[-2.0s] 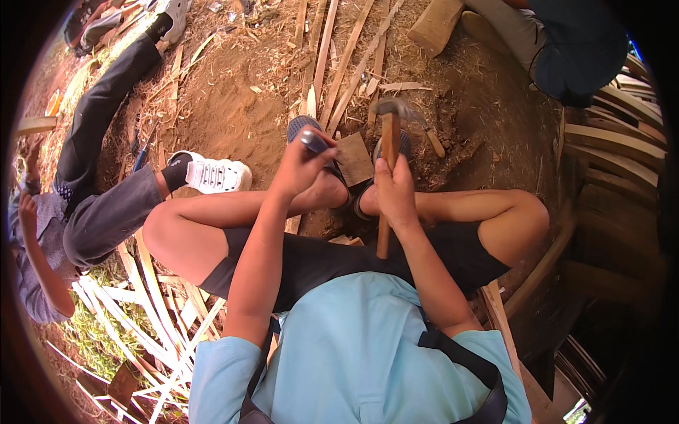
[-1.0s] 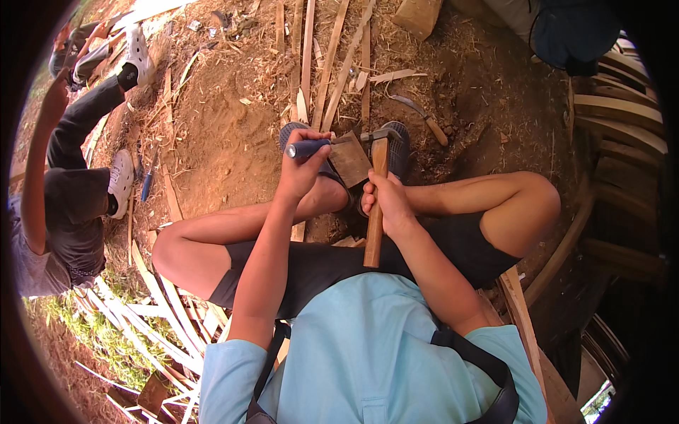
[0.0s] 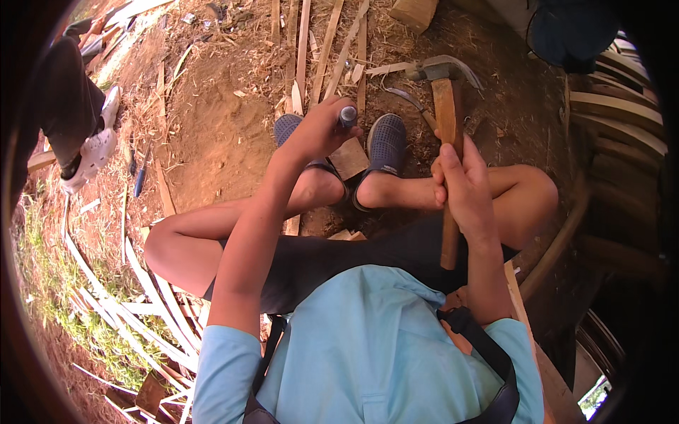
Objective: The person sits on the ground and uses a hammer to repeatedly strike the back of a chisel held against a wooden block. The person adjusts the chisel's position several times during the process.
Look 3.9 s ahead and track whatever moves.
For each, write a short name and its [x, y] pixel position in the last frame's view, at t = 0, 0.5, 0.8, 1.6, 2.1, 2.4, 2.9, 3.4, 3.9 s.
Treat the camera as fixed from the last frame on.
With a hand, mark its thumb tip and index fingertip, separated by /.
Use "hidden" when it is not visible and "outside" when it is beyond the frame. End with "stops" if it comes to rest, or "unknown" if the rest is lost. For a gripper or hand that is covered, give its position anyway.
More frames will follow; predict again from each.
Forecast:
claw hammer with wooden handle: [450, 132] [409, 151] [425, 157] [425, 171] [361, 155] [352, 75] stops
blue-handled chisel: [346, 120] [351, 125] [356, 123] [273, 113] [254, 124] [257, 124] [260, 122] [192, 127] [131, 385]
square wooden block: [349, 158] [349, 158] [349, 158] [349, 158] [349, 158] [349, 158] [349, 158] [346, 140] [340, 137]
left hand: [360, 131]/[351, 117] [364, 135]/[359, 122] [367, 134]/[363, 121] [265, 103]/[262, 104] [237, 116]/[241, 121] [240, 118]/[244, 124] [250, 115]/[254, 121] [170, 138]/[169, 136] [143, 417]/[129, 406]
right hand: [447, 142]/[433, 140] [413, 181]/[418, 159] [417, 200]/[429, 171] [403, 188]/[403, 183] [359, 203]/[364, 168] outside outside [344, 153]/[350, 128] [333, 160]/[338, 115]

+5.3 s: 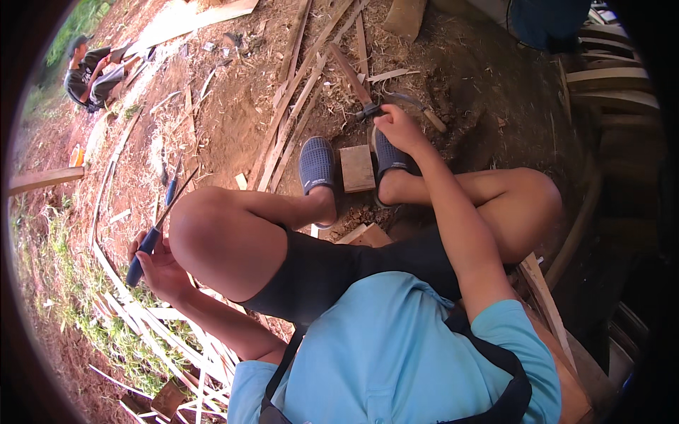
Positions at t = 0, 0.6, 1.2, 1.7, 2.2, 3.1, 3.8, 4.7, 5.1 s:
claw hammer with wooden handle: [356, 87] [408, 64] [408, 64] [347, 85] [372, 86] [395, 174] [366, 180] [370, 173] [373, 166]
blue-handled chisel: [155, 233] [123, 267] [198, 150] [192, 117] [222, 123] [298, 131] [303, 137] [313, 140] [321, 137]
left hand: [137, 254]/[134, 238] [102, 312]/[96, 288] [119, 184]/[135, 156] [186, 108]/[185, 110] [239, 119]/[231, 111] [318, 132]/[311, 125] [317, 140]/[307, 130] [321, 141]/[315, 129] [324, 129]/[318, 122]
right hand: [380, 121]/[381, 102] outside [362, 71]/[349, 53] [353, 115]/[365, 115] [367, 105]/[362, 95] [384, 149]/[391, 138] [358, 167]/[359, 160] [364, 171]/[364, 164] [369, 164]/[369, 166]

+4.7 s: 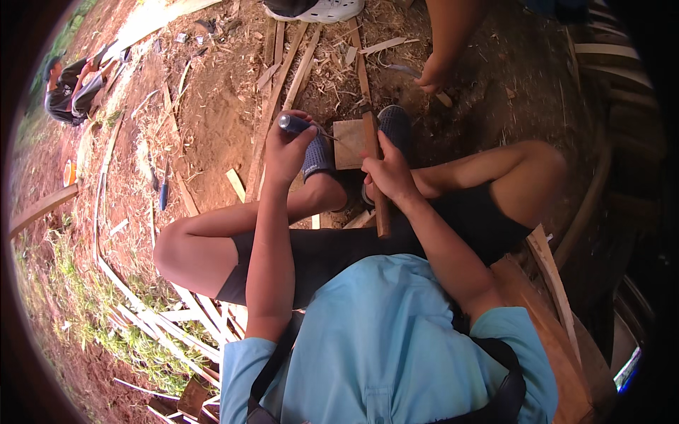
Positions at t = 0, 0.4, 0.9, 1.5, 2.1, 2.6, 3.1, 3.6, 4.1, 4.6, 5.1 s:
claw hammer with wooden handle: [375, 164] [377, 151] [381, 147] [383, 146] [383, 146] [384, 145] [399, 130] [384, 161] [390, 180] [388, 183] [386, 183]
blue-handled chisel: [306, 127] [314, 123] [321, 122] [306, 135] [313, 140] [322, 155] [322, 158] [313, 152] [317, 152] [315, 154] [310, 154]
left hand: [315, 127]/[307, 114] [317, 114]/[310, 106] [322, 124]/[323, 111] [308, 141]/[311, 127] [318, 148]/[321, 133] [329, 165]/[329, 149] [336, 164]/[330, 151] [330, 160]/[324, 148] [328, 160]/[324, 148] [326, 161]/[323, 148] [323, 159]/[317, 147]
right hand: [367, 158]/[366, 148] [372, 146]/[372, 147] [374, 143]/[376, 148] [378, 140]/[378, 149] [378, 141]/[379, 149] [375, 140]/[379, 147] [395, 157]/[391, 123] [384, 185]/[379, 153] [382, 188]/[378, 171] [382, 193]/[377, 180] [382, 192]/[377, 179]

